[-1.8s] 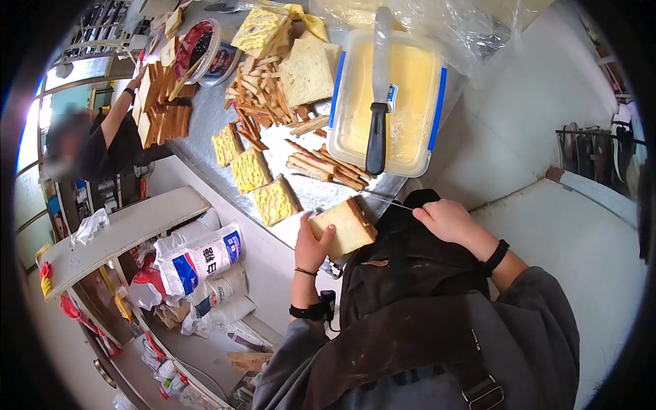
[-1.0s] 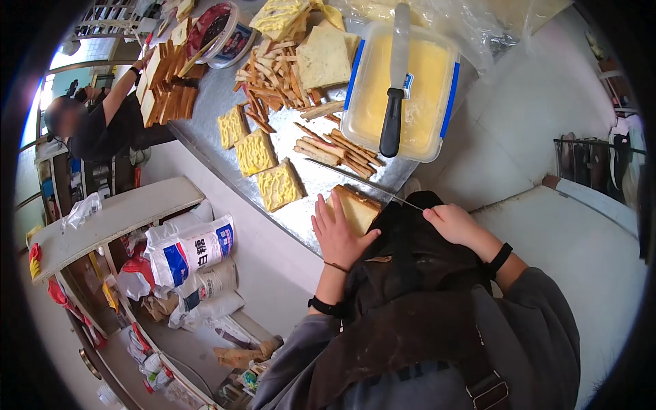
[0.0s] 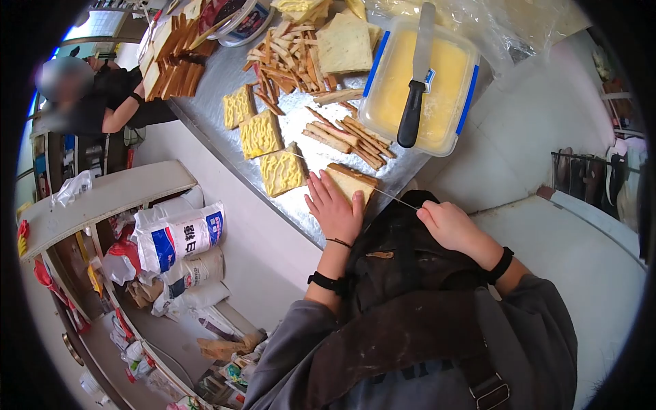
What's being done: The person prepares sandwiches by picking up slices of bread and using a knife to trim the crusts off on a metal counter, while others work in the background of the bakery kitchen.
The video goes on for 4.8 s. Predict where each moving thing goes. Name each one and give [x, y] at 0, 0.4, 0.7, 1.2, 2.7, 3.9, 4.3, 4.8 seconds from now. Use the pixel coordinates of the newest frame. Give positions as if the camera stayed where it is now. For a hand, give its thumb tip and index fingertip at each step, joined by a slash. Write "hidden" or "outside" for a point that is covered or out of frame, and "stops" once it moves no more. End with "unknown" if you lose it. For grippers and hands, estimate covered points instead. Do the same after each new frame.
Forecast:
long serrated bread knife: [371, 189] [353, 180] [362, 183] [363, 184] [367, 182] [366, 171] [373, 182] [367, 182]
right hand: [420, 212]/[430, 218] [418, 212]/[431, 216] [424, 217]/[436, 220] [423, 216]/[437, 220] [419, 212]/[429, 222] [410, 189]/[419, 202] [418, 205]/[428, 219] [423, 210]/[436, 222]

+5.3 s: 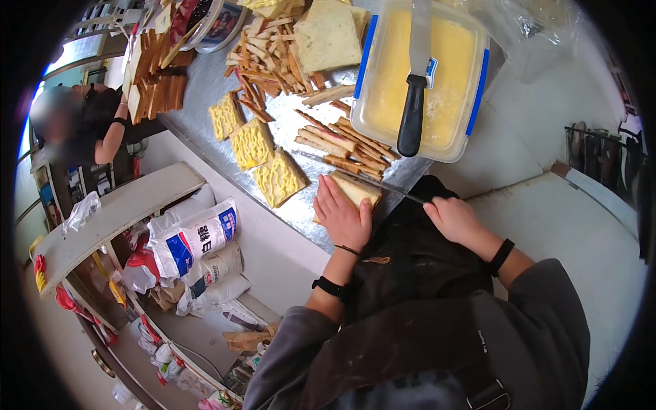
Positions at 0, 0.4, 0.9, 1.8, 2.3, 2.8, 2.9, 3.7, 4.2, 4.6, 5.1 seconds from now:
stacked bread sandwich: [351, 197] [351, 211] [352, 217] [358, 201] [359, 201] [360, 199] [359, 199] [360, 200] [361, 201] [360, 201] [356, 209]
long serrated bread knife: [361, 177] [372, 184] [392, 188] [383, 201] [353, 188] [350, 184] [367, 191] [347, 177] [348, 176] [348, 170] [339, 141]
small pile of bread crusts: [342, 143] [342, 143] [342, 143] [342, 143] [342, 143] [342, 143] [342, 143] [342, 143] [342, 143] [335, 144] [325, 135]
left hand: [365, 198]/[327, 178] [349, 230]/[338, 185] [352, 242]/[359, 188] [370, 200]/[327, 183] stops
right hand: [426, 206]/[439, 214] [428, 205]/[442, 217] [448, 221]/[457, 232] [431, 226]/[443, 229] [421, 221]/[435, 223] [417, 218]/[431, 220] [432, 225]/[446, 228] [410, 206]/[422, 212] [411, 206]/[424, 211] [412, 193]/[421, 197] [409, 167]/[423, 183]

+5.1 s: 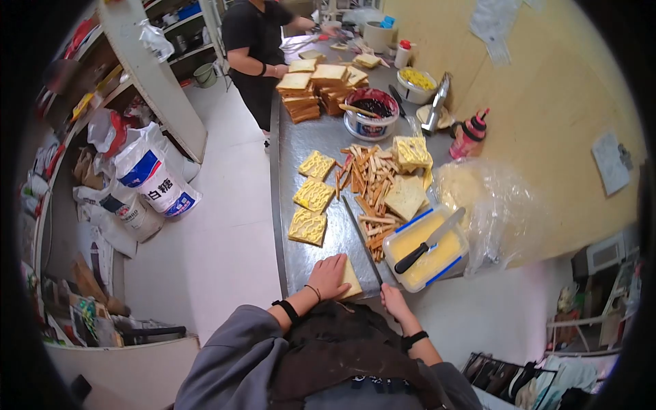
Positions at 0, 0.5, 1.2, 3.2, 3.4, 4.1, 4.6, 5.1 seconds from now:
stacked bread sandwich: [344, 279] [339, 279] [349, 285] hidden [350, 267] [356, 263] stops
long serrated bread knife: [363, 243] [378, 261] hidden hidden [371, 248] [380, 253] [360, 260] [360, 257]
left hand: [348, 285]/[343, 255] [344, 282]/[339, 260] [343, 282]/[353, 266] unknown
right hand: [384, 283]/[382, 297] [402, 308]/[399, 322] [333, 292]/[332, 280] unknown

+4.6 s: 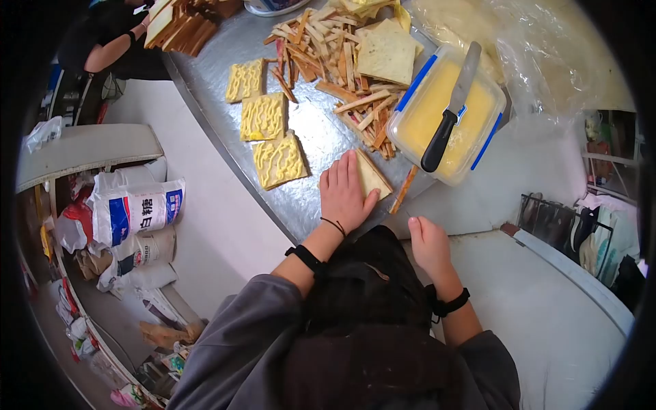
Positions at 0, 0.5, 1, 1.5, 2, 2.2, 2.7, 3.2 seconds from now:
long serrated bread knife: [367, 172] [365, 166] [374, 171] [376, 169] [368, 159] [377, 178] [363, 152] [354, 128]
left hand: [377, 190]/[351, 152] [376, 190]/[351, 152] [376, 188]/[354, 153] [374, 189]/[355, 153] [375, 189]/[356, 154] [376, 188]/[356, 153] [377, 189]/[357, 152] [368, 202]/[348, 162]
right hand: [411, 218]/[417, 232] [407, 215]/[412, 228] [416, 222]/[420, 234] [409, 218]/[409, 233] [401, 210]/[403, 224] [412, 228]/[415, 240] [399, 201]/[402, 214] [397, 168]/[401, 184]

